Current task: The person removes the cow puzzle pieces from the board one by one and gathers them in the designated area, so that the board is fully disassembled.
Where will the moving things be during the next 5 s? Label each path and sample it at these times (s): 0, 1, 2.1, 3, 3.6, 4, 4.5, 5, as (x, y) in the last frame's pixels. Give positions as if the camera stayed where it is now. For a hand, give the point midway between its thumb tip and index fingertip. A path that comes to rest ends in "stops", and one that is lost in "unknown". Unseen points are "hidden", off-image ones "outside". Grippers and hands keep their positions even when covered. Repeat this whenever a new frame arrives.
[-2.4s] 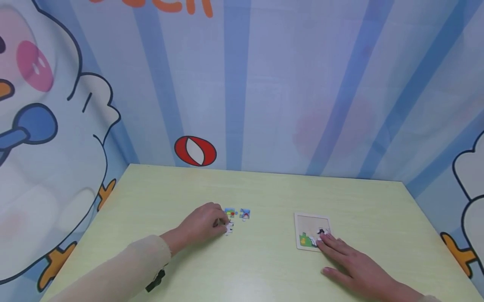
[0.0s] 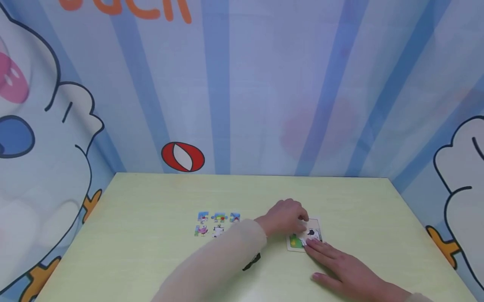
white puzzle piece with black cow patch: (314, 233) (314, 232) (318, 233) (296, 219) (269, 217) (251, 219) (240, 224) (235, 231)
left hand: (301, 220) (305, 224) (307, 225) (289, 211) (263, 209) (248, 211) (237, 216) (234, 221)

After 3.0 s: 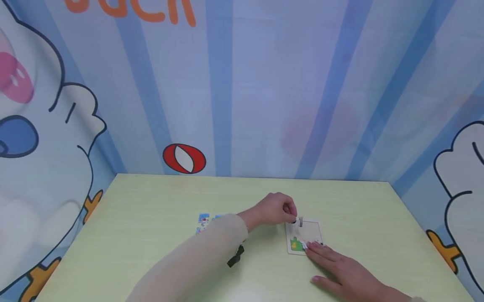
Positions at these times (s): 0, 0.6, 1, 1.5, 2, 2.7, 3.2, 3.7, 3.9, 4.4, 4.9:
white puzzle piece with black cow patch: (297, 221) (270, 219) (252, 221) (241, 226) (236, 233) stops
left hand: (290, 213) (264, 211) (249, 214) (238, 218) (235, 223) (234, 223) (233, 228) (234, 229) (234, 229) (234, 229) (243, 223)

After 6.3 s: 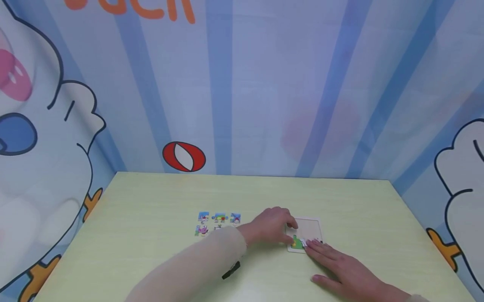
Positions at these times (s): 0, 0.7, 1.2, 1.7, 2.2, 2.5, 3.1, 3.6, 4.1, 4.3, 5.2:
green and yellow corner puzzle piece: (296, 243) (298, 244) (297, 244) (298, 244) (297, 244) (297, 245) (298, 244) (290, 237) (273, 232) (264, 230) (237, 232)
left hand: (290, 229) (292, 232) (291, 233) (291, 233) (292, 230) (292, 232) (294, 232) (286, 226) (271, 221) (263, 220) (239, 220)

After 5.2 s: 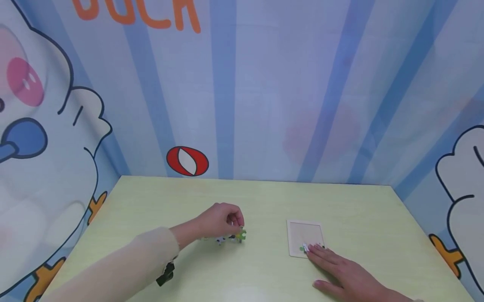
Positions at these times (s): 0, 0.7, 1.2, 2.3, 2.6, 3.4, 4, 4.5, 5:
green and yellow corner puzzle piece: (240, 236) (221, 240) (208, 248) (201, 255) stops
left hand: (241, 223) (224, 228) (212, 235) (205, 241) (205, 239) (203, 245) stops

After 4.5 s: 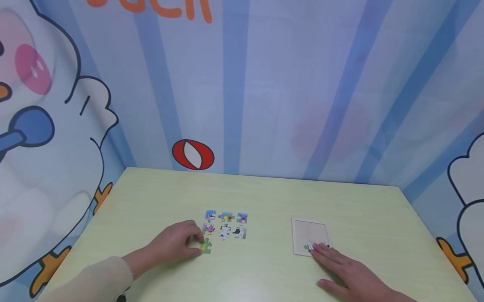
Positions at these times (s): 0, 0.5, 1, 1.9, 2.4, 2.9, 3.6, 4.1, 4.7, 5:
left hand: (205, 240) (204, 241) (205, 240) (244, 227) (265, 227) (282, 228) (295, 230) (300, 234) (304, 238) (307, 238)

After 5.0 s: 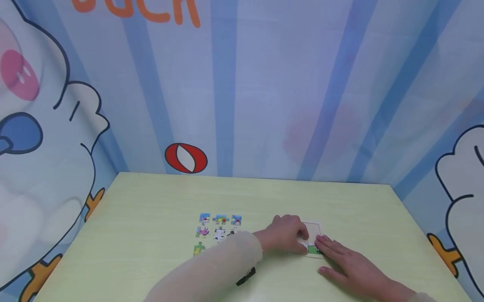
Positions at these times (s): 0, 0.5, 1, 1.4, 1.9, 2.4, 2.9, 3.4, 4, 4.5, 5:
puzzle piece with cow legs and grass: (308, 247) (308, 247) (308, 247) (310, 248) (310, 248) (312, 247) (313, 248) (306, 244) (287, 237) (268, 233) (251, 231)
left hand: (301, 238) (302, 241) (302, 241) (304, 241) (304, 240) (305, 238) (307, 239) (301, 234) (284, 227) (268, 223) (252, 222)

